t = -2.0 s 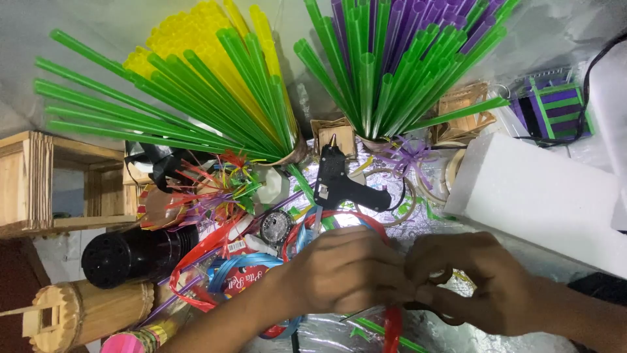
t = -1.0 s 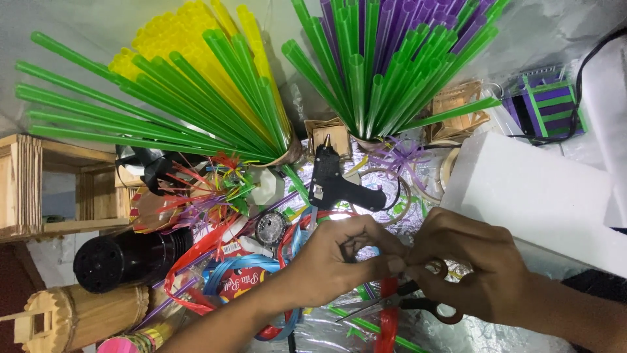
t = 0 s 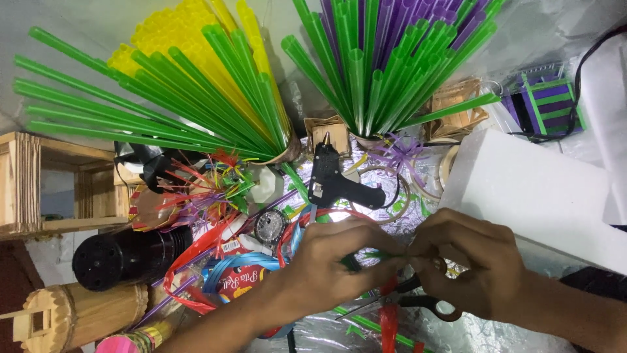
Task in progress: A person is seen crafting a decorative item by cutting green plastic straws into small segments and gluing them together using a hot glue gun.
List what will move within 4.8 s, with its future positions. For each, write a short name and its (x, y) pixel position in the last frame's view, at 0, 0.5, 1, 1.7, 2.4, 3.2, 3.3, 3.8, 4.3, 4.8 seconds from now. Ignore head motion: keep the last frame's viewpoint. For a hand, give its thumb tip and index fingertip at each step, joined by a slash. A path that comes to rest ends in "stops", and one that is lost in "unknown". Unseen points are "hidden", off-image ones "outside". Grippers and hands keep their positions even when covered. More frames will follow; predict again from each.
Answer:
small green straw piece: (382, 256) (377, 247) (386, 236) (387, 237) (384, 232) (387, 235) (388, 233) (388, 236) (388, 236) (374, 243)
left hand: (401, 265)/(402, 247) (398, 252)/(395, 243) (381, 242)/(387, 231) (379, 240)/(388, 233) (380, 235)/(383, 223) (387, 242)/(385, 228) (385, 242)/(385, 226) (383, 243)/(380, 228) (382, 241)/(383, 228) (394, 250)/(390, 235)
right hand: (415, 256)/(414, 249) (411, 250)/(407, 237) (399, 243)/(396, 232) (403, 242)/(394, 228) (401, 244)/(395, 231) (400, 245)/(394, 230) (398, 243)/(395, 228) (403, 243)/(393, 225) (403, 243)/(393, 227) (406, 242)/(401, 234)

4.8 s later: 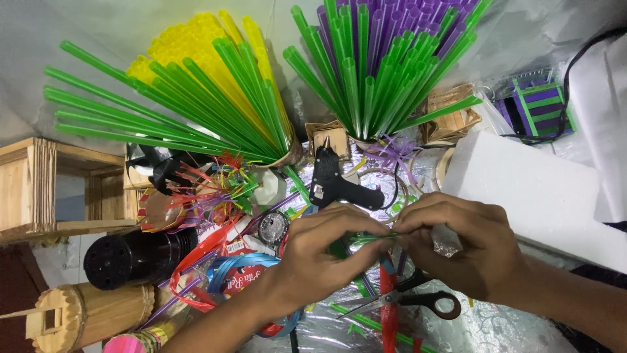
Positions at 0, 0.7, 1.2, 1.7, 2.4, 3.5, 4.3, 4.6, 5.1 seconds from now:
small green straw piece: (372, 237) (380, 231) (380, 226) (377, 225) (327, 210) (290, 213) (334, 219) stops
black hot glue gun: (336, 183) (336, 183) (336, 183) (336, 183) (336, 183) (351, 242) (459, 247) (461, 242) (436, 246)
left hand: (391, 243)/(387, 229) (381, 234)/(384, 231) (384, 236)/(384, 222) (380, 232)/(384, 223) (347, 212)/(348, 201) (300, 213)/(290, 204) (355, 220)/(355, 210) (353, 216)/(343, 208) (352, 220)/(340, 213)
right hand: (403, 236)/(397, 229) (400, 238)/(394, 235) (395, 239)/(391, 225) (397, 236)/(391, 227) (364, 227)/(355, 185) (354, 241)/(380, 233) (441, 258)/(441, 203) (452, 254)/(442, 207) (430, 247)/(423, 211)

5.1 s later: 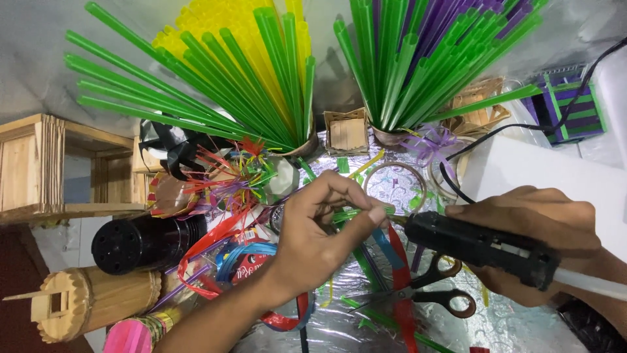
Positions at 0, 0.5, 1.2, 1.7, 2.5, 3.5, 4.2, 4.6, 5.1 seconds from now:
small green straw piece: (362, 213) (363, 216) (360, 217) (360, 217) (359, 217) (326, 223) (337, 217) (338, 220) (346, 217)
black hot glue gun: (477, 246) (473, 240) (477, 237) (472, 242) (473, 243) (384, 221) (354, 177) (358, 181) (358, 181)
white foam block: (554, 193) (554, 193) (554, 193) (554, 193) (554, 193) (554, 193) (554, 193) (547, 211) (549, 190)
left hand: (382, 214)/(369, 207) (381, 216)/(364, 212) (384, 217)/(367, 213) (383, 215)/(366, 213) (381, 215)/(364, 213) (326, 223)/(298, 229) (343, 215)/(317, 218) (346, 217)/(320, 218) (355, 215)/(332, 215)
right hand: (458, 245)/(453, 208) (458, 239)/(450, 206) (465, 240)/(451, 200) (450, 242)/(448, 211) (454, 231)/(448, 211) (396, 244)/(403, 219) (362, 201)/(361, 169) (463, 259)/(457, 198) (552, 226)/(472, 180)

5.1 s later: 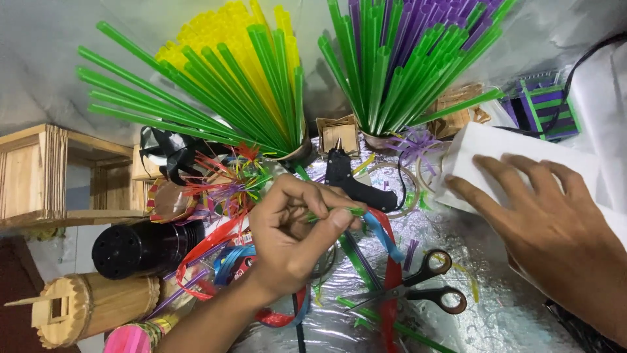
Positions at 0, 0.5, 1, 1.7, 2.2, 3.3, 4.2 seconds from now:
small green straw piece: (337, 214) (369, 220) (377, 218) (381, 217) (385, 214) (385, 217) (372, 222)
left hand: (345, 211)/(324, 212) (381, 223)/(366, 219) (387, 223)/(382, 205) (391, 229)/(390, 209) (389, 222)/(389, 208) (384, 225)/(382, 217) (390, 224)/(388, 214)
right hand: (533, 221)/(456, 179) (402, 247)/(398, 201) (398, 231)/(391, 209) (407, 224)/(397, 203) (404, 222)/(398, 201) (398, 229)/(401, 219) (398, 228)/(404, 222)

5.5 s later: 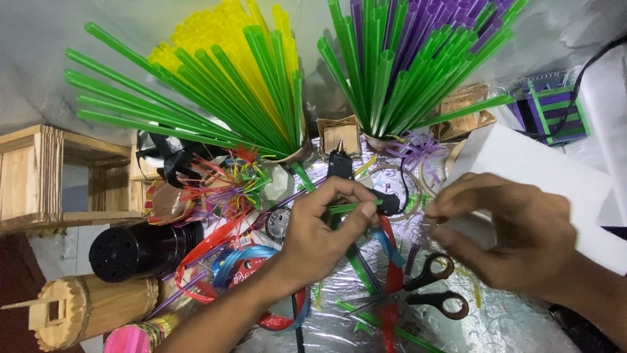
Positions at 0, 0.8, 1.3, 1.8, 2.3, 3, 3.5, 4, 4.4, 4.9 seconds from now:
small green straw piece: (354, 206) (364, 221) (368, 226) (373, 222) (387, 221) (381, 234) (383, 229) (365, 219) (364, 221) (368, 230)
left hand: (372, 207)/(373, 201) (382, 226)/(382, 220) (391, 234)/(389, 222) (395, 226)/(395, 222) (359, 221)/(348, 220) (397, 235)/(393, 222) (396, 231)/(392, 220) (377, 223)/(376, 212) (379, 225)/(379, 215) (393, 233)/(387, 224)
right hand: (428, 229)/(445, 209) (429, 228)/(409, 207) (403, 240)/(399, 223) (403, 231)/(409, 223) (415, 226)/(415, 221) (411, 231)/(410, 229) (409, 235)/(406, 222) (451, 209)/(453, 202) (426, 227)/(425, 237) (406, 234)/(403, 221)

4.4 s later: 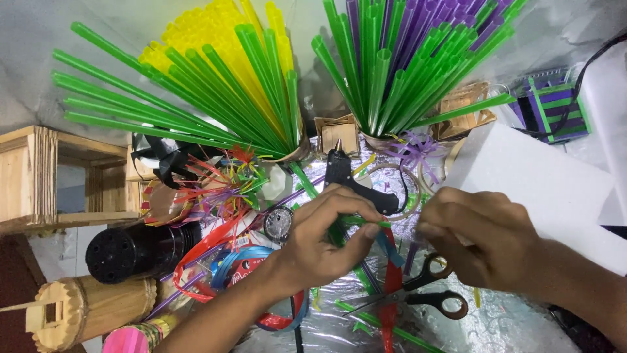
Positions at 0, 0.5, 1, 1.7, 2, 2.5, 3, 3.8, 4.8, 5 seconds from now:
small green straw piece: (362, 222) (366, 230) (372, 226) (372, 224) (375, 221) (380, 221) hidden hidden hidden hidden
left hand: (378, 226)/(377, 216) (392, 234)/(386, 225) (394, 237)/(396, 217) (385, 230)/(387, 215) (385, 227)/(382, 211) (392, 234)/(392, 218) (401, 237)/(402, 204) (384, 221)/(385, 204) (387, 232)/(379, 211) (382, 228)/(377, 212)
right hand: (425, 228)/(424, 238) (405, 235)/(401, 222) (406, 240)/(405, 230) (438, 217)/(457, 240) (401, 239)/(402, 215) (404, 228)/(402, 215) (439, 206)/(439, 217) (413, 220)/(397, 199) (412, 229)/(399, 218) (418, 235)/(406, 218)

